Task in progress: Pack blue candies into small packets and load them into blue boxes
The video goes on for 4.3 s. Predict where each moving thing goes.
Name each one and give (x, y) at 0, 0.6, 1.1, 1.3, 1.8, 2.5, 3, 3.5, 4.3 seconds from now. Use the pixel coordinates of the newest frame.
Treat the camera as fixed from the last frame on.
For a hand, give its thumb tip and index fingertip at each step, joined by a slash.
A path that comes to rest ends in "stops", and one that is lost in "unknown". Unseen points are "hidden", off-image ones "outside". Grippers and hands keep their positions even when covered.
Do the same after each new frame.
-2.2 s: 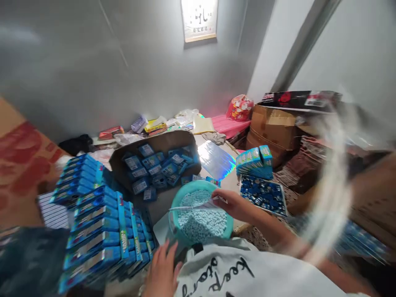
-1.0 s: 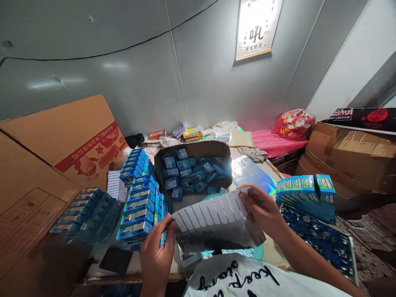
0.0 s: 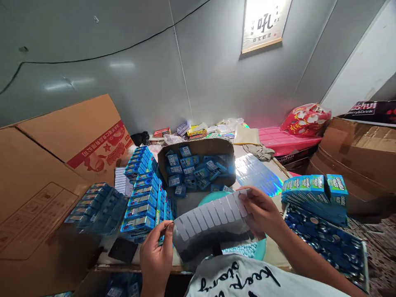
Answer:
holographic sticker sheet: (212, 227) (219, 222) (216, 219) (216, 219) (218, 218) (210, 223) (222, 210) (233, 210) (231, 208)
left hand: (171, 227)/(171, 223) (178, 228)/(180, 217) (179, 223)/(174, 209) (177, 222)/(176, 210) (172, 225)/(176, 218) (177, 222)/(178, 220) (183, 230)/(183, 222) (181, 235)/(184, 224) (179, 232)/(183, 222)
right hand: (241, 195)/(238, 194) (244, 191)/(242, 190) (248, 190)/(245, 188) (247, 191)/(245, 190) (247, 193)/(244, 190) (235, 198)/(231, 188) (196, 226)/(198, 236) (193, 225)/(194, 235) (190, 223)/(191, 231)

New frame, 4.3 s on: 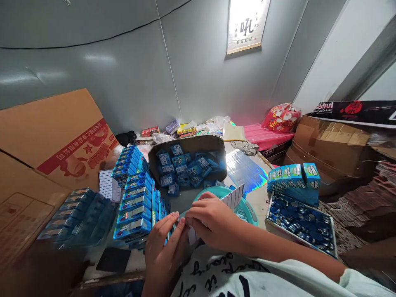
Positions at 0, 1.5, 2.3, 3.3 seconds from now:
holographic sticker sheet: (224, 202) (218, 209) (241, 201) (241, 201)
holographic sticker strip: hidden (187, 222) (133, 230) (139, 180)
left hand: (179, 230)/(184, 220) (192, 243)/(194, 239) (126, 235)/(118, 239) (137, 178)/(135, 182)
right hand: (191, 219)/(193, 228) (198, 215)/(199, 225) (195, 194)/(192, 193) (141, 181)/(145, 178)

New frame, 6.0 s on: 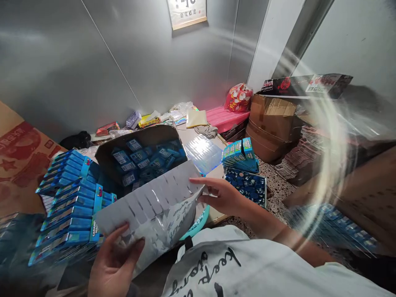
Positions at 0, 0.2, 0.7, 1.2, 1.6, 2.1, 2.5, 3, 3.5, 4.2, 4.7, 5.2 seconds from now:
holographic sticker sheet: (152, 214) (159, 212) (163, 209) (172, 234) (177, 239) (175, 246) (173, 237) (172, 243) (175, 240) stops
left hand: (140, 238)/(126, 227) (141, 240)/(112, 223) (139, 232)/(131, 220) (164, 240)/(160, 219) (166, 239)/(169, 228) (163, 246)/(148, 262) (164, 251)/(155, 269) (161, 245)/(161, 230) (165, 238)/(171, 225) (168, 239)/(173, 227) (169, 242)/(173, 233) (170, 241)/(177, 230)
right hand: (200, 197)/(189, 181) (204, 195)/(195, 182) (203, 191)/(200, 195) (186, 215)/(182, 216) (184, 221)/(187, 222) (190, 210)/(204, 217) (190, 210)/(182, 192) (182, 226)/(180, 231) (178, 227)/(180, 232) (180, 227)/(180, 232) (183, 231)/(178, 236) (183, 229)/(179, 235)

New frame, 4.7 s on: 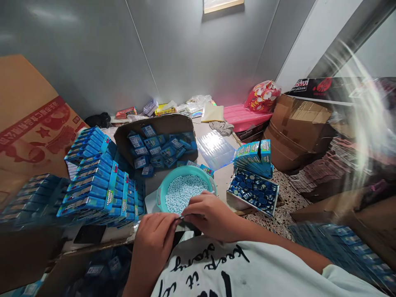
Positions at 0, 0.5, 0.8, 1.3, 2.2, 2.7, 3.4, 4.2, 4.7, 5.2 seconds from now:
holographic sticker sheet: (180, 224) (181, 222) (181, 223) (177, 219) (178, 219) (173, 218) (181, 194) (194, 196) stops
holographic sticker strip: hidden hidden hidden hidden hidden hidden (135, 220) (70, 155) (83, 152) (95, 155)
left hand: (174, 223)/(179, 216) (175, 223)/(183, 214) (174, 224)/(183, 218) (178, 223)/(186, 218) (180, 221)/(186, 216) (184, 223)/(187, 220) (135, 226)/(118, 227) (58, 158)/(62, 152) (78, 149)/(83, 151) (85, 153)/(88, 157)
right hand: (188, 217)/(183, 220) (189, 215)/(184, 220) (189, 215)/(184, 219) (192, 214)/(190, 222) (191, 213)/(188, 218) (193, 215)/(190, 217) (194, 188)/(194, 191) (78, 158)/(94, 148) (82, 150)/(89, 152) (102, 153)/(106, 157)

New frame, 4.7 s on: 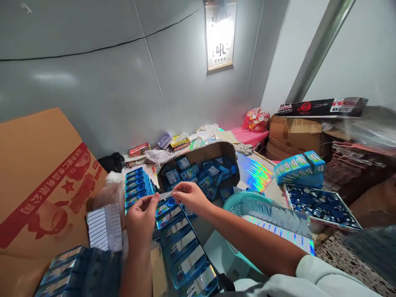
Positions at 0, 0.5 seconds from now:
left hand: (159, 194)/(156, 196) (163, 198)/(161, 202)

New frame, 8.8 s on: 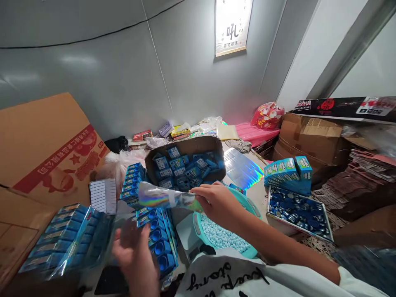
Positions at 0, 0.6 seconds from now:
holographic sticker sheet: (170, 198) (142, 242)
left hand: (147, 224)/(124, 220) (159, 247)/(160, 252)
right hand: (199, 195)/(190, 197) (173, 243)/(173, 241)

